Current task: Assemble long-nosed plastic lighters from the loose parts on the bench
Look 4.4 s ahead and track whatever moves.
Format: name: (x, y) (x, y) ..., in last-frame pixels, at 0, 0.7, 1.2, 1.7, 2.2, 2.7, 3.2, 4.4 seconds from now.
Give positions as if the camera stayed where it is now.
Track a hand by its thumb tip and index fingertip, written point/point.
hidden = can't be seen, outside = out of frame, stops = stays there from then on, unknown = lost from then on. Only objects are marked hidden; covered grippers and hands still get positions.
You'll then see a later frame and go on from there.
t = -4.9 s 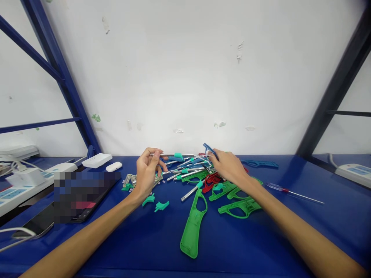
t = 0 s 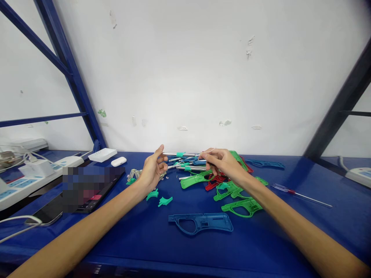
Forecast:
metal nozzle tube with teal collar and wired igniter: (180, 155) (181, 157) (182, 160) (178, 159) (155, 224) (156, 219) (156, 212) (158, 222)
right hand: (200, 154)/(199, 161) (196, 157)/(196, 166) (195, 159)/(196, 169) (193, 163)/(195, 174) (176, 214)/(184, 225) (182, 214)/(183, 218) (182, 217)/(183, 217) (177, 219)/(177, 224)

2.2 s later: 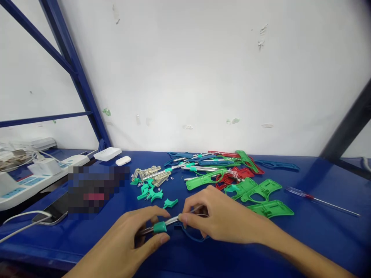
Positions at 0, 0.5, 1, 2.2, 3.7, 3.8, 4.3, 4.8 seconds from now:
metal nozzle tube with teal collar and wired igniter: (161, 226) (161, 221) (161, 213) (163, 225) (163, 232) (163, 232) (159, 229) (156, 224)
left hand: (165, 228)/(168, 213) (163, 224)/(173, 214) (166, 218)/(175, 217) (164, 227)/(176, 218) (164, 235)/(177, 228) (164, 234)/(177, 228) (163, 233)/(175, 233) (156, 233)/(171, 238)
right hand: (182, 217)/(191, 229) (188, 217)/(190, 221) (189, 220)/(189, 220) (183, 222)/(183, 227) (186, 229)/(186, 232) (187, 230)/(187, 233) (187, 230)/(185, 231) (184, 231)/(183, 230)

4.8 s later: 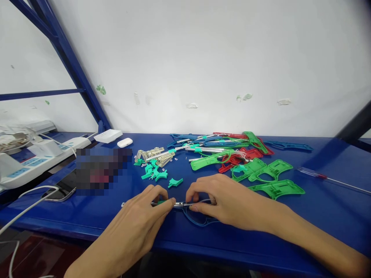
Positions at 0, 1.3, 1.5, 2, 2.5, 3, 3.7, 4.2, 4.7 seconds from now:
blue lighter shell half: (205, 217) (201, 212) (201, 213) (195, 212) (198, 214) (202, 215) (207, 209) (207, 212) (205, 215)
metal nozzle tube with teal collar and wired igniter: (162, 203) (161, 204) (161, 205) (159, 205) (158, 211) (155, 213) (155, 208) stops
left hand: (162, 210)/(176, 215) (171, 206)/(174, 214) (173, 205)/(173, 213) (170, 207)/(178, 205) (169, 208)/(177, 210) (170, 208)/(171, 215) (172, 210)/(182, 201) (177, 206)/(186, 206) (177, 205)/(184, 208)
right hand: (191, 209)/(189, 208) (187, 227)/(183, 205) (189, 226)/(191, 208) (190, 215)/(190, 207) (192, 210)/(183, 206) (190, 228)/(186, 207) (200, 224)/(191, 205) (199, 215)/(197, 211) (199, 207)/(198, 208)

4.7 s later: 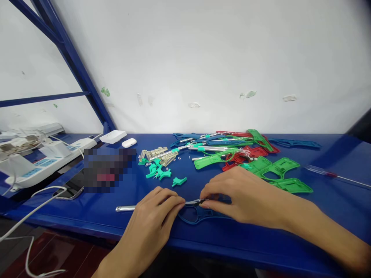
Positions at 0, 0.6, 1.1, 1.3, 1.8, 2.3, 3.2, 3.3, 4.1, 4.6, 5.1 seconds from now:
metal nozzle tube with teal collar and wired igniter: (158, 206) (156, 211) (155, 210) (155, 211) (156, 213) (155, 211) (155, 203) (158, 202) (169, 202) (161, 202) (162, 202)
teal plastic trigger: (179, 181) (179, 181) (179, 181) (179, 181) (179, 181) (179, 181) (179, 181) (179, 181) (181, 181) (186, 181) (189, 185)
left hand: (181, 203)/(188, 206) (181, 203)/(189, 202) (181, 204)/(189, 207) (181, 204)/(188, 207) (179, 207)/(188, 209) (187, 223)/(202, 210) (190, 224)/(206, 216) (191, 224)/(206, 217) (180, 182)/(183, 181) (187, 185)/(190, 174) (184, 188)/(199, 180)
right hand: (203, 206)/(202, 207) (206, 211)/(205, 211) (211, 208)/(201, 213) (212, 207)/(202, 215) (209, 207)/(203, 213) (209, 208)/(205, 211) (210, 212)/(210, 208) (209, 212)/(211, 205) (207, 206)/(215, 208) (206, 203)/(213, 206) (205, 203)/(211, 204)

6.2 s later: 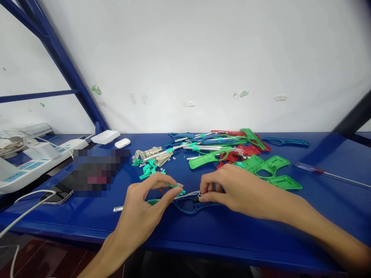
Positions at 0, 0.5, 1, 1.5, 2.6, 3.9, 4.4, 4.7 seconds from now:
metal nozzle tube with teal collar and wired igniter: (153, 202) (157, 203) (152, 207) (153, 207) (151, 213) (149, 220) (150, 216) (150, 217)
teal plastic trigger: (179, 191) (189, 204) (187, 202) (189, 203) (191, 200) (195, 208) (195, 204) (195, 205)
left hand: (178, 187)/(176, 187) (186, 194)/(182, 202) (180, 199)/(187, 202) (172, 199)/(186, 200) (180, 197)/(188, 198) (185, 205)/(195, 205) (179, 204)/(198, 202) (185, 206)/(199, 201)
right hand: (199, 199)/(205, 201) (204, 202)/(208, 206) (203, 205)/(207, 207) (203, 204)/(207, 207) (203, 198)/(203, 198) (200, 210)/(204, 205) (201, 212)/(208, 206) (202, 213)/(205, 203)

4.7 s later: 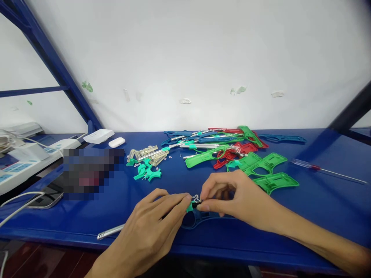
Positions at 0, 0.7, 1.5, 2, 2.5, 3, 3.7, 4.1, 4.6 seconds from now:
metal nozzle tube with teal collar and wired igniter: (142, 220) (143, 220) (145, 220) (147, 217) (150, 211) (153, 208) (156, 207) (155, 207) (155, 204)
left hand: (180, 207)/(194, 202) (172, 206)/(194, 205) (170, 206)/(195, 207) (166, 206)/(192, 204) (169, 205)/(192, 203) (168, 207)/(191, 205) (170, 209)/(192, 206) (171, 209)/(195, 207) (174, 211)/(195, 209)
right hand: (198, 214)/(201, 203) (196, 220)/(185, 198) (197, 233)/(199, 212) (196, 229)/(198, 213) (196, 232)/(202, 216) (197, 233)/(203, 218) (198, 223)/(204, 213) (197, 225)/(205, 213) (198, 233)/(202, 212)

